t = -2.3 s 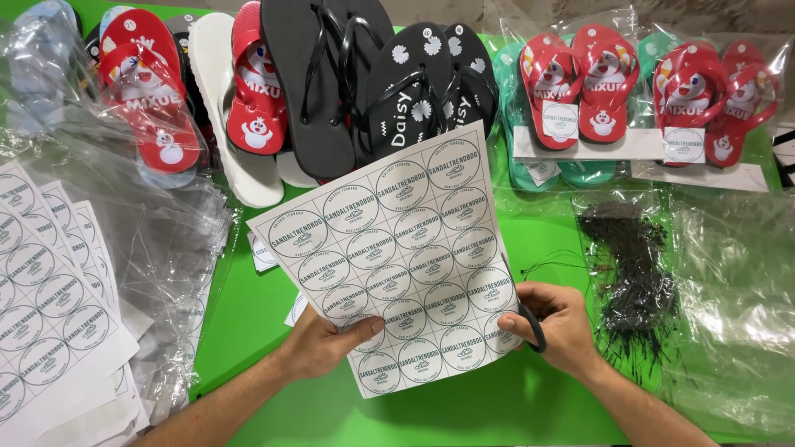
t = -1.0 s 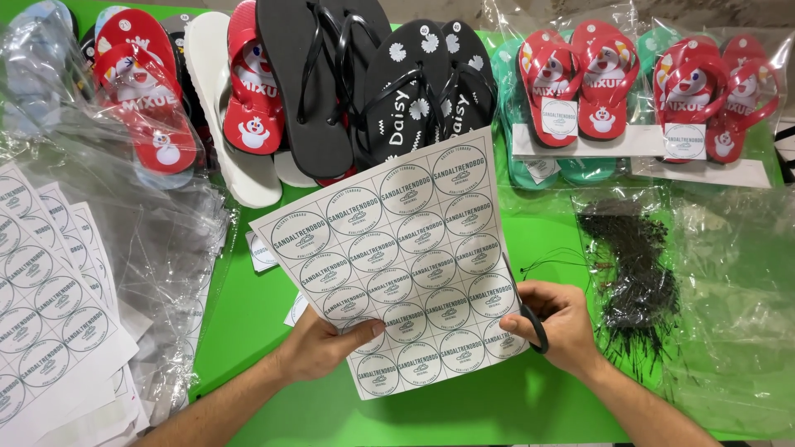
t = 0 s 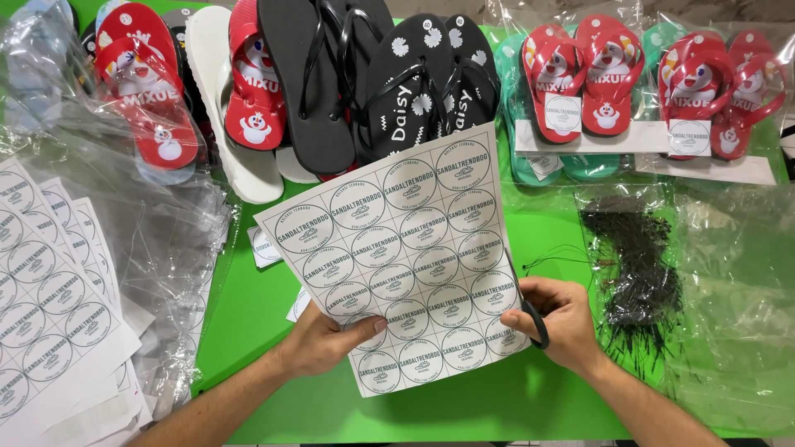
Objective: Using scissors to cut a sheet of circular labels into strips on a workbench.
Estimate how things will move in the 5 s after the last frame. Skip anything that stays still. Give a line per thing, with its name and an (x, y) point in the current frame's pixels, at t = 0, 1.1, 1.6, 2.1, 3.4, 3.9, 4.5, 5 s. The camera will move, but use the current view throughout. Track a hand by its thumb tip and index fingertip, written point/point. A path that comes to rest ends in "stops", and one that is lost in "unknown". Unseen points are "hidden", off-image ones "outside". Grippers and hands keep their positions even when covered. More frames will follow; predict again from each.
left hand: (386, 322)/(396, 294) (385, 327)/(396, 310) (385, 326)/(398, 307) (388, 326)/(400, 306) (388, 327)/(398, 300) (389, 328)/(401, 302) (390, 329)/(399, 315) (389, 330)/(401, 307)

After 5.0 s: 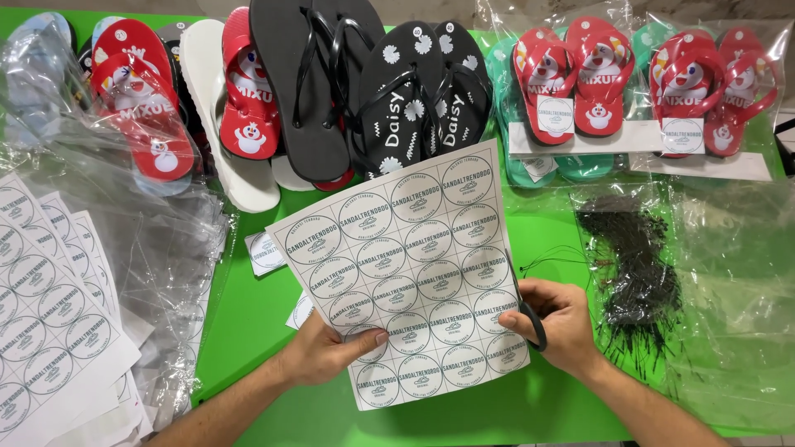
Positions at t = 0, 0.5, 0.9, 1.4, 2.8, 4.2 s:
left hand: (386, 335)/(398, 312) (387, 336)/(398, 318) (388, 337)/(398, 320) (387, 337)/(398, 322) (388, 340)/(397, 328) (390, 344)/(400, 329)

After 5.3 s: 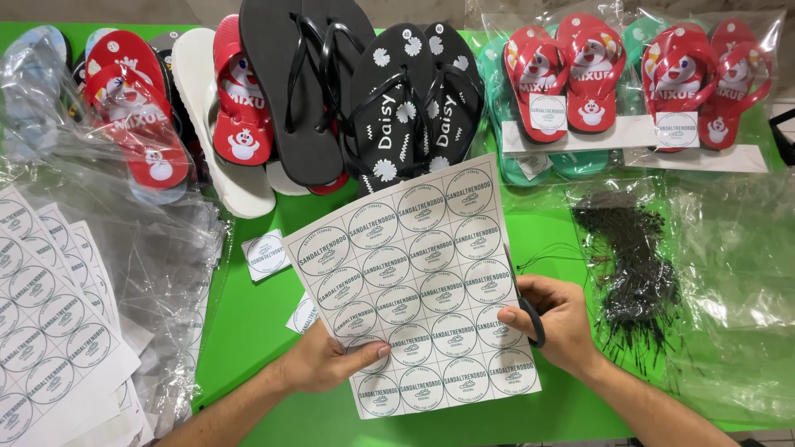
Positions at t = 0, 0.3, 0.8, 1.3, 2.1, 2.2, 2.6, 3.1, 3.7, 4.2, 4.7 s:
left hand: (388, 348)/(383, 362) (390, 349)/(381, 364) (391, 351)/(376, 369) (390, 355)/(382, 366) (390, 357)/(386, 365) (390, 357)/(386, 367) (389, 356)/(390, 362) (389, 358)/(395, 358) (390, 359)/(397, 357) (390, 360)/(399, 355) (391, 362)/(406, 348)

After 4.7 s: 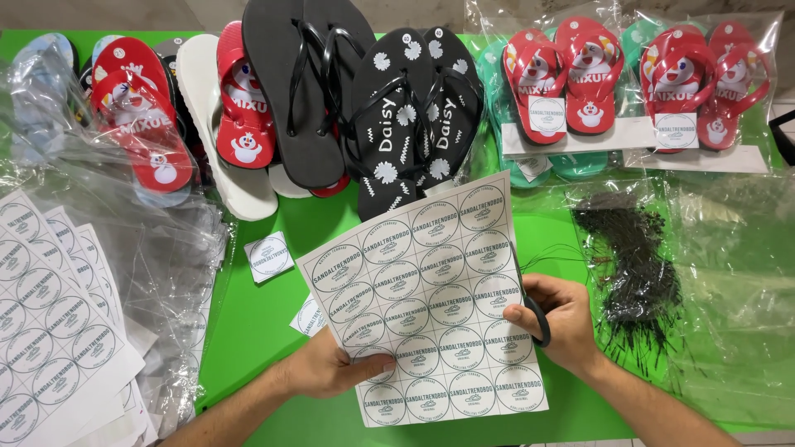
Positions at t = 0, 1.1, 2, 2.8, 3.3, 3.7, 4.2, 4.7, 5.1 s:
white sheet of circular labels: (424, 299) (426, 302) (426, 304) (427, 307) (428, 307) (429, 303) (428, 310) stops
left hand: (392, 362)/(407, 348) (394, 362)/(410, 343) (394, 364)/(408, 348) (394, 366)/(410, 349) (395, 367)/(413, 352) (396, 368)/(389, 369) (377, 326)/(338, 340) (383, 329)/(393, 307) (384, 328)/(382, 327)

